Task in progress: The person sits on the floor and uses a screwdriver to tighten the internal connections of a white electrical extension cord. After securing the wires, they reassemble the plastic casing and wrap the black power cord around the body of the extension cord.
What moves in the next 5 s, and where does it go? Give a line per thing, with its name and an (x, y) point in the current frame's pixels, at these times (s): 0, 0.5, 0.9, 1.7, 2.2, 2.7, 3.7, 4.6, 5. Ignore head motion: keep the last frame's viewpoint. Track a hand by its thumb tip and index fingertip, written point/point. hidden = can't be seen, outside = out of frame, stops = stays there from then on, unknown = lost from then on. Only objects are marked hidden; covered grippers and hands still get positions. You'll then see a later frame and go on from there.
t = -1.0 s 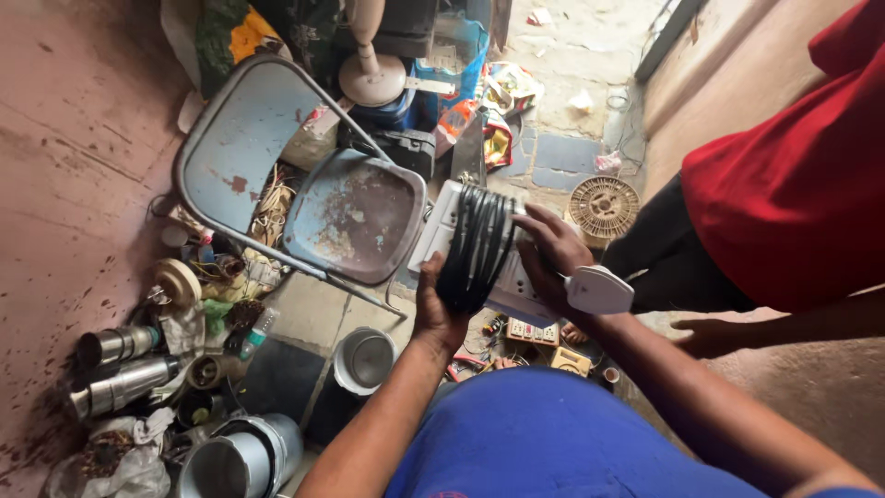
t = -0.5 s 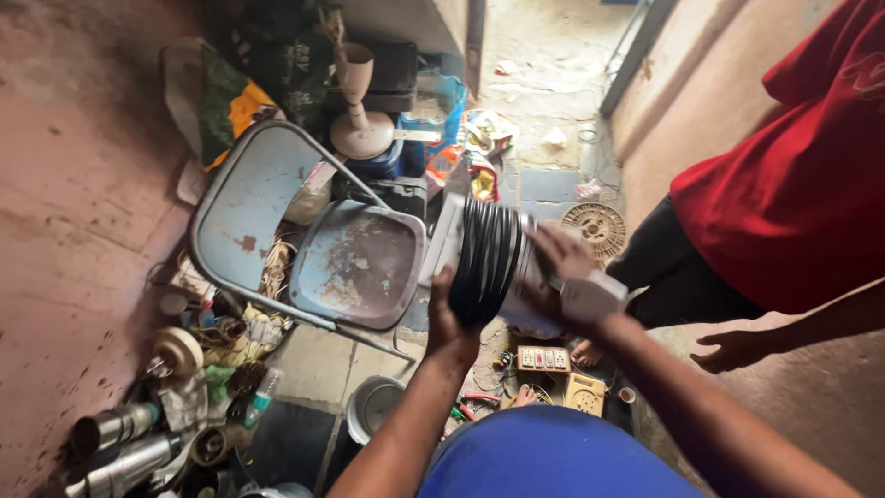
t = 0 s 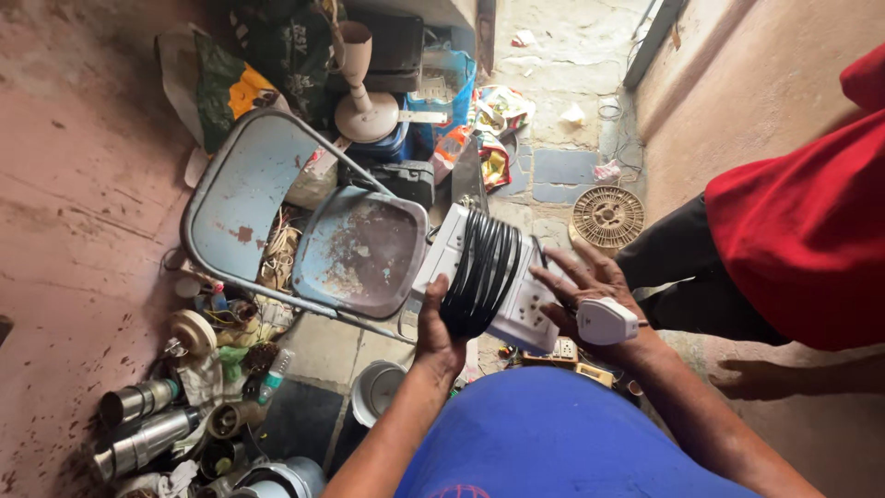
white extension board with black cord: (488, 281) (451, 313) (447, 330) (526, 202) (499, 277) (508, 274) (511, 255) stops
left hand: (438, 278)/(464, 272) (404, 312)/(426, 305) (395, 330)/(425, 319) (471, 200)/(488, 195) (452, 269)/(472, 263) (467, 273)/(483, 267) (459, 286)/(484, 277) unknown
right hand: (544, 311)/(535, 268) (511, 354)/(500, 301) (533, 333)/(517, 320) (562, 261)/(576, 206) (530, 333)/(533, 274) (534, 341)/(545, 280) (537, 337)/(543, 285) stops

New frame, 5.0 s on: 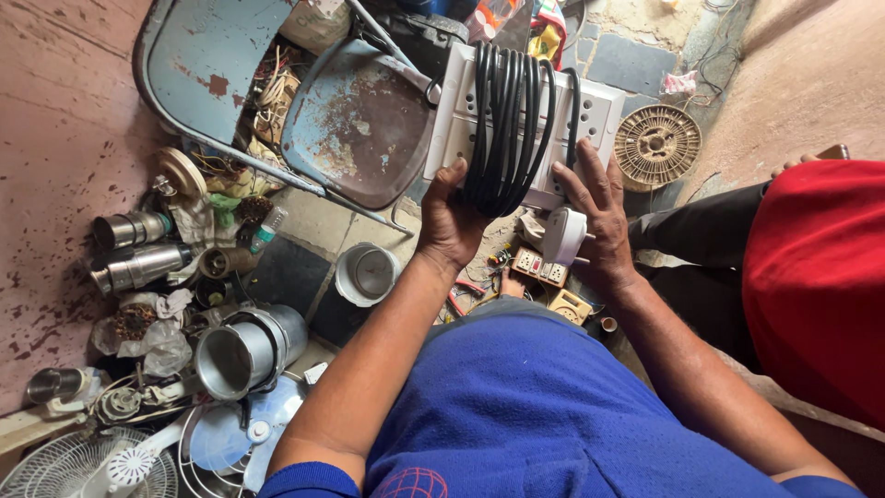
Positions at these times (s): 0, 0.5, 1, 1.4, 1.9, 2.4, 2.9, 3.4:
white extension board with black cord: (523, 129) (521, 127) (531, 116) (547, 102) (589, 82) (601, 67) outside outside
left hand: (458, 160)/(487, 155) (452, 153)/(490, 146) (472, 131)/(504, 128) (485, 101)/(520, 102) (531, 76)/(551, 66) (544, 57)/(556, 57) outside outside
right hand: (538, 227)/(553, 169) (535, 232)/(551, 166) (541, 223)/(558, 164) (558, 206)/(575, 147) (577, 195)/(612, 134) (595, 164)/(638, 100) (641, 88)/(673, 14) outside

